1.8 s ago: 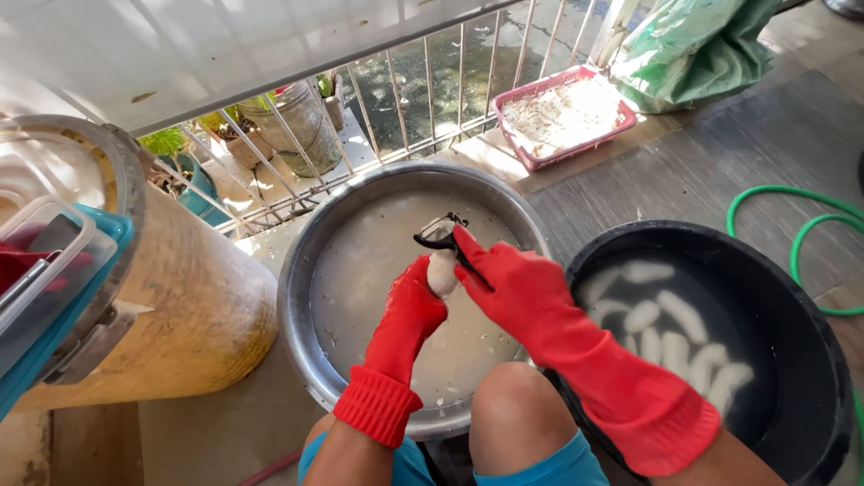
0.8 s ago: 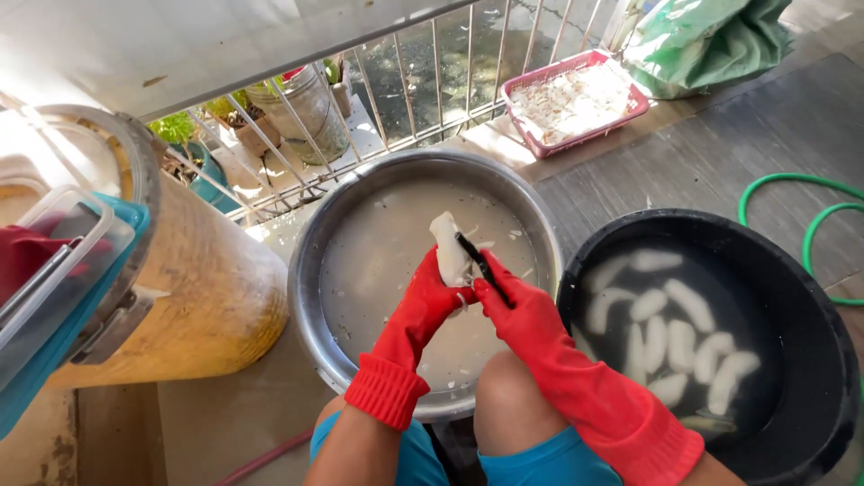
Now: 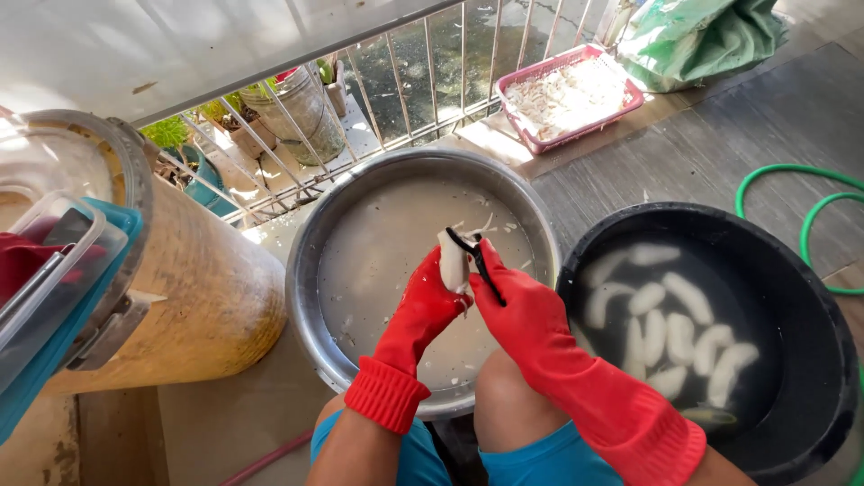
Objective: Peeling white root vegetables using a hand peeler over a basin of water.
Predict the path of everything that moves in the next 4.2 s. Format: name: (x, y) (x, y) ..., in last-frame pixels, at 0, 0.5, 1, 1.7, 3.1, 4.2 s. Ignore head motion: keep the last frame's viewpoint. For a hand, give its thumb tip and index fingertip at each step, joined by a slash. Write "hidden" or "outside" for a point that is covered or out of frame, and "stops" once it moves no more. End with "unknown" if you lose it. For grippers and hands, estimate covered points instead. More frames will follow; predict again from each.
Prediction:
black hand peeler: (474, 257) (460, 267) (461, 286) (467, 222) (492, 326) (488, 329)
curved white root vegetable: (452, 261) (433, 248) (437, 250) (410, 250) (399, 272) (400, 352)
left hand: (482, 299)/(471, 259) (464, 286)/(449, 236) (453, 258)/(450, 249) (418, 272)/(423, 242) (415, 293)/(396, 278) (400, 320)/(385, 316)
right hand: (473, 288)/(477, 251) (468, 292)/(465, 258) (474, 310)/(476, 284) (470, 244)/(478, 229) (500, 339)/(493, 314) (498, 341)/(495, 316)

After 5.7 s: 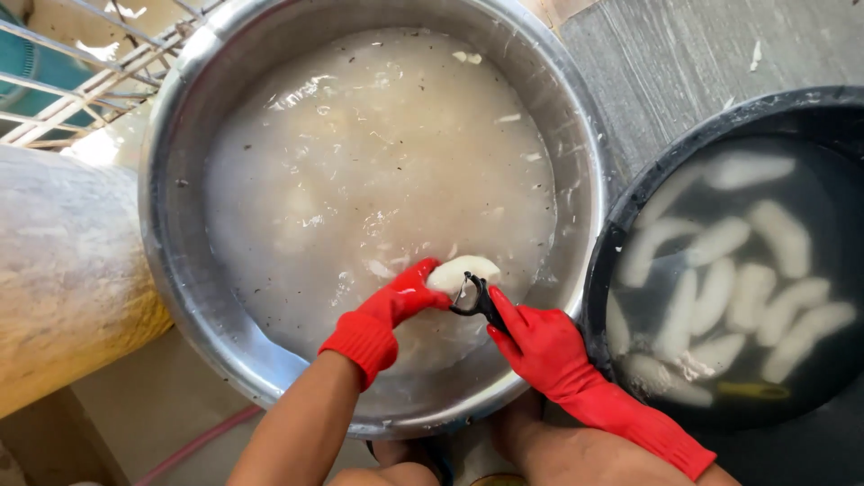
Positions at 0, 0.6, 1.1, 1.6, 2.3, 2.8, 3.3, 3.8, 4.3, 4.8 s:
black hand peeler: (481, 301) (491, 298) (492, 289) (396, 311) (382, 323) (400, 266) (406, 293) (439, 288) (403, 309) (424, 313)
curved white root vegetable: (456, 273) (512, 264) (397, 281) (332, 268) (321, 279) (372, 299) (366, 305) (381, 294) (389, 300) (390, 304)
left hand: (449, 298)/(452, 271) (497, 244)/(506, 269) (415, 271)/(409, 248) (333, 249)/(329, 239) (317, 260)/(309, 245) (402, 301)/(362, 258) (389, 333)/(361, 268) (384, 339)/(371, 267) (378, 337)/(370, 265) (374, 330)/(362, 258)
right hand: (494, 327)/(496, 288) (504, 327)/(502, 284) (505, 318)/(505, 278) (422, 337)/(400, 298) (410, 349)/(381, 316) (414, 309)/(409, 262) (449, 301)/(415, 280) (471, 292)/(428, 270) (445, 306)/(402, 289) (463, 309)/(417, 292)

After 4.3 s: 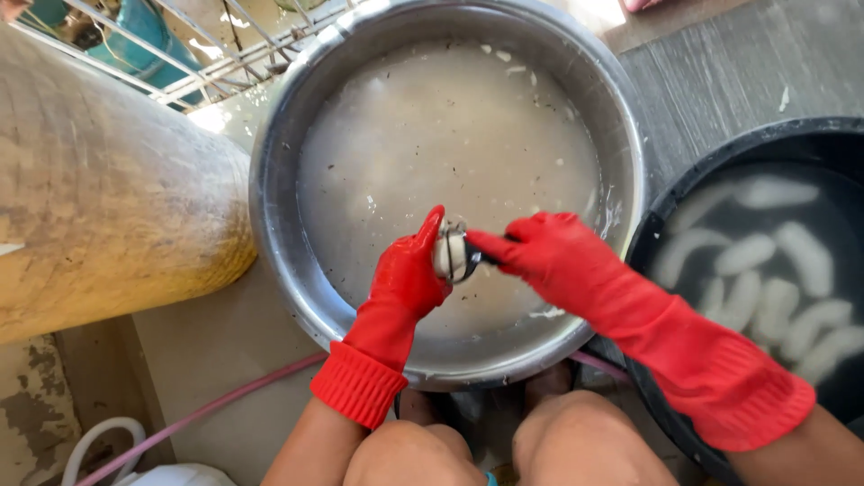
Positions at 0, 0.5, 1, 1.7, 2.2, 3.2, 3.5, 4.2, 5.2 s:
black hand peeler: (467, 252) (483, 260) (489, 239) (517, 263) (517, 232) (490, 243) (485, 243) (482, 287) hidden
curved white root vegetable: (448, 255) (448, 258) (447, 251) (444, 296) (455, 272) (459, 272) (461, 275) (407, 243) (571, 242)
left hand: (435, 286)/(435, 223) (432, 281)/(430, 215) (432, 283)/(432, 225) (457, 292)/(453, 268) (469, 278)/(472, 249) (468, 276)/(465, 246) (470, 278)/(464, 251) (417, 236)/(392, 227) (602, 259)/(577, 228)
right hand: (502, 255)/(470, 233) (515, 261)/(481, 239) (519, 258)/(493, 228) (528, 295)/(524, 263) (521, 262)/(526, 226) (501, 272)/(499, 242) (497, 273)/(496, 241) (503, 308)/(491, 281) (518, 306)/(529, 306)

